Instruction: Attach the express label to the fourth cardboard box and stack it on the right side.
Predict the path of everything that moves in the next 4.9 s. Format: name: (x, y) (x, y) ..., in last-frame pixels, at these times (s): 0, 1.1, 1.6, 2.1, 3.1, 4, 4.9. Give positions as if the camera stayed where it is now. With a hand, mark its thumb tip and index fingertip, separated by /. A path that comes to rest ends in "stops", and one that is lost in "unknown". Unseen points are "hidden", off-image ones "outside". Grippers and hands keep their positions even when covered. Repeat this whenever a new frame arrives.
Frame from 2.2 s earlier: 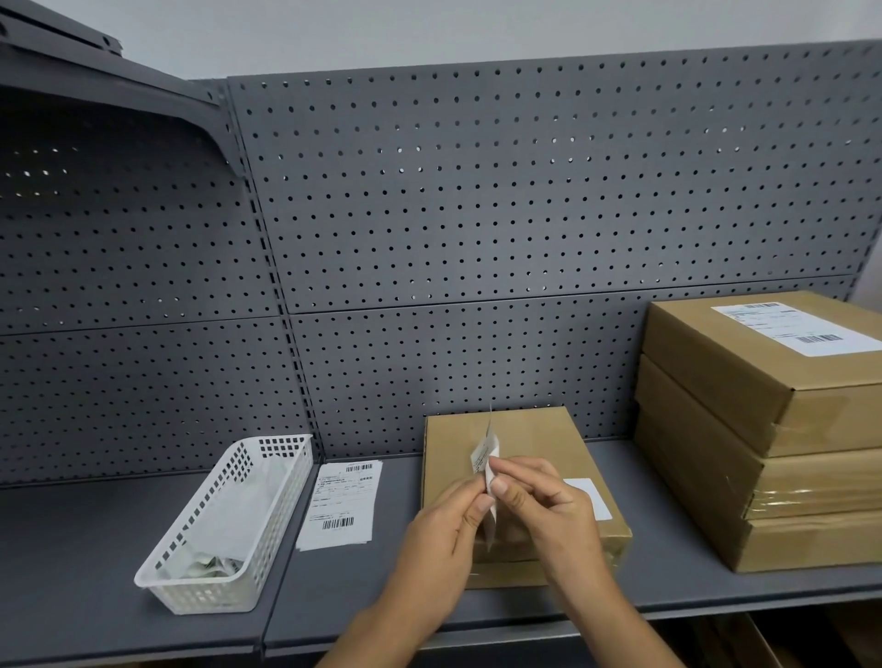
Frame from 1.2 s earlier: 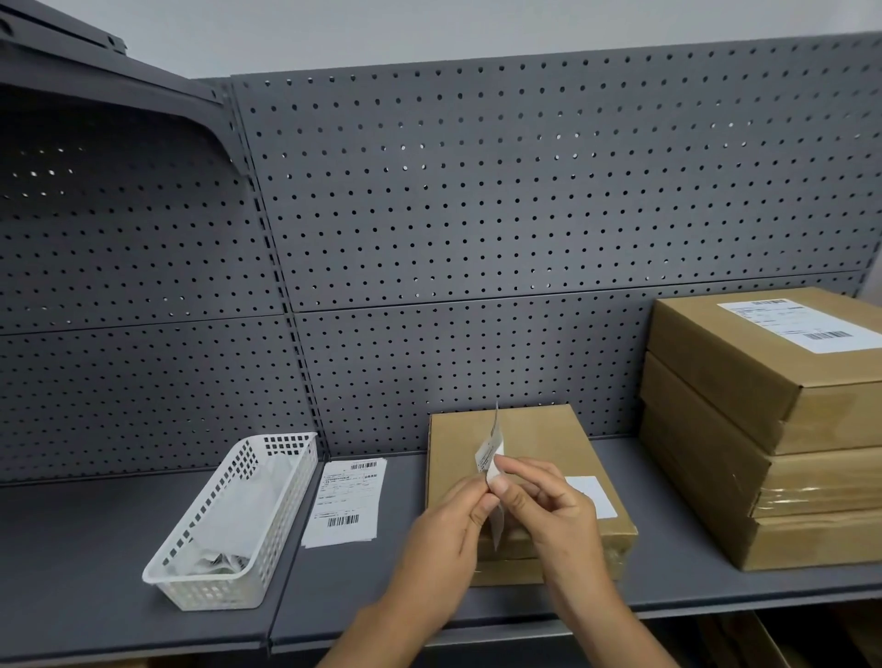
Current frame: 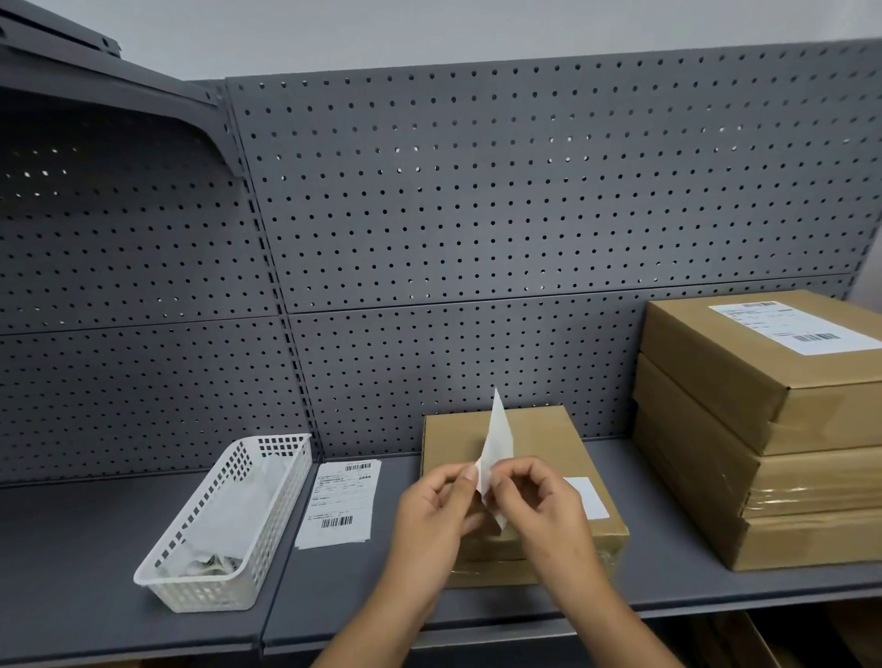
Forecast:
printed express label: (491, 455) (468, 459) (439, 438) (396, 406) (76, 499) (69, 489) (218, 480)
white label backing paper: (499, 457) (500, 459) (543, 433) (602, 402) (244, 427) (234, 518) (235, 518)
left hand: (470, 473)/(485, 474) (455, 463)/(466, 464) (394, 439)/(402, 439) (352, 427)/(361, 422) (8, 553)/(21, 544) (1, 534)/(12, 527) (207, 480)/(219, 470)
right hand: (495, 480)/(494, 484) (500, 462)/(502, 473) (581, 440)/(567, 441) (623, 426)/(607, 415) (276, 482)/(257, 452) (219, 534)/(224, 527) (387, 459)/(366, 464)

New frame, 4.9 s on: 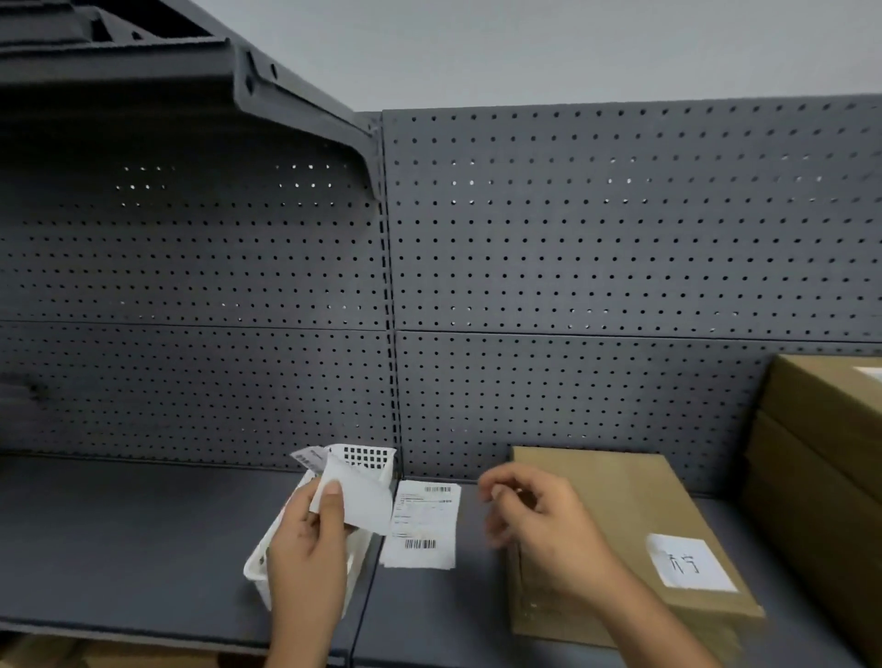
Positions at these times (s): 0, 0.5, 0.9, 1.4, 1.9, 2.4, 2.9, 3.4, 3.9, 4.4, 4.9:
printed express label: (345, 489) (557, 465) (614, 474) (630, 466) (626, 463) (619, 467) (616, 492) (611, 496) (610, 497) stops
left hand: (334, 487)/(347, 479) (570, 503)/(584, 481) (651, 530)/(637, 484) (605, 489)/(605, 457) (603, 507)/(598, 456) (597, 508)/(592, 463) (593, 530)/(588, 484) (586, 540)/(582, 495) (584, 541)/(581, 497) (585, 524)/(576, 487) (588, 526)/(571, 474)
right hand: (500, 490)/(481, 493) (612, 475)/(581, 478) (631, 476)/(621, 481) (658, 478)/(645, 468) (667, 481)/(697, 410) (652, 503)/(705, 414) (645, 536)/(673, 442) (642, 540)/(665, 447) (644, 541)/(662, 453) (617, 518)/(657, 441) (615, 516)/(646, 440)

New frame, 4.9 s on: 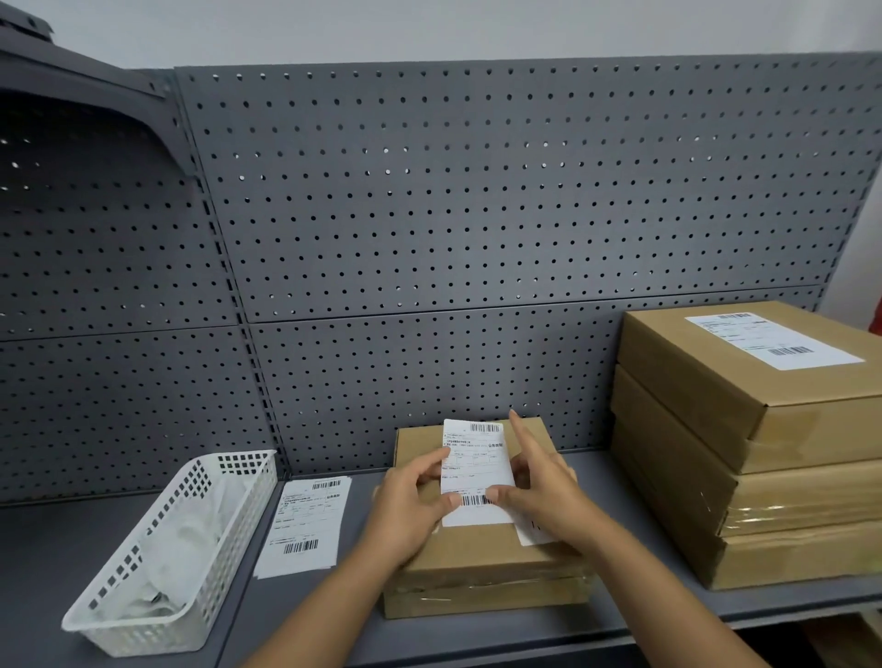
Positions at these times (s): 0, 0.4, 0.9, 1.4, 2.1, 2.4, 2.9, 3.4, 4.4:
left hand: (459, 500)/(446, 451) (460, 478)/(451, 457) (456, 462)/(450, 450) (443, 457)/(441, 447) (445, 441)/(428, 448) (451, 433)/(428, 441) (455, 428)/(423, 432) (432, 424)/(420, 428) (455, 464)/(468, 446)
right hand: (483, 486)/(512, 407) (484, 471)/(507, 410) (489, 455)/(510, 408) (499, 455)/(504, 414) (500, 435)/(511, 459) (483, 431)/(505, 436) (478, 419)/(514, 422) (497, 423)/(518, 426) (490, 468)/(484, 471)

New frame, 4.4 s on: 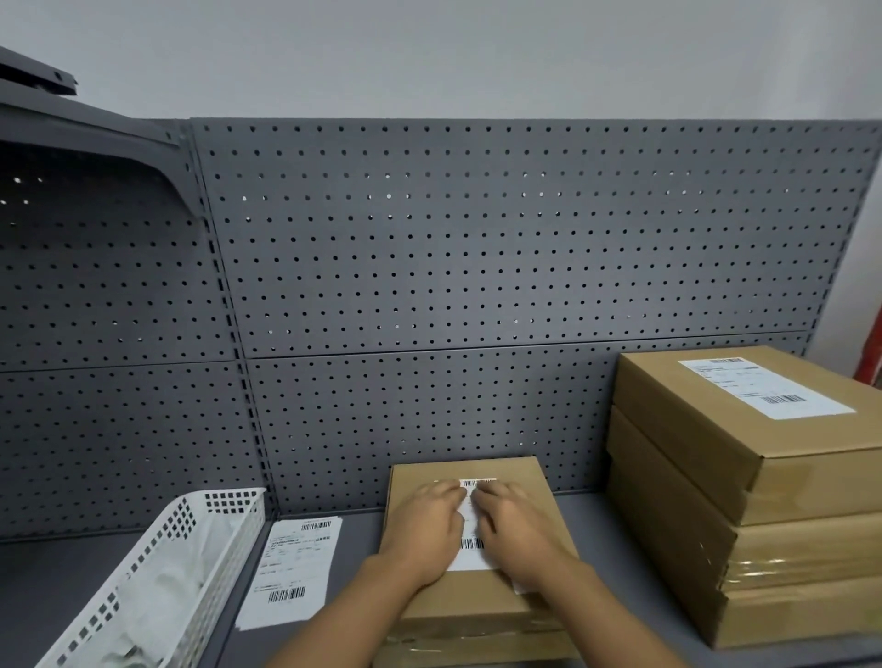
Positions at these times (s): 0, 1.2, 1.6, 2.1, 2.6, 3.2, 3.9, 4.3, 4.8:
printed express label: (471, 523) (471, 523) (471, 523) (471, 523) (471, 523) (470, 526) (425, 496) (433, 430) (595, 331)
cardboard box with handwritten sticker: (480, 562) (480, 562) (480, 562) (480, 562) (482, 560) (480, 562) (437, 537) (450, 477) (613, 387)
left hand: (450, 507)/(463, 487) (458, 548)/(465, 535) (451, 545)/(457, 532) (456, 574)/(452, 574) (430, 567)/(393, 516) (427, 569)/(388, 534) (358, 548)/(359, 520) (354, 489)/(365, 462) (537, 387)/(540, 370)
right hand: (485, 511)/(479, 514) (497, 546)/(476, 534) (509, 546)/(498, 556) (510, 572)/(484, 571) (536, 560)/(555, 519) (534, 571)/(537, 554) (501, 539)/(498, 531) (525, 460)/(516, 456) (731, 345)/(716, 361)

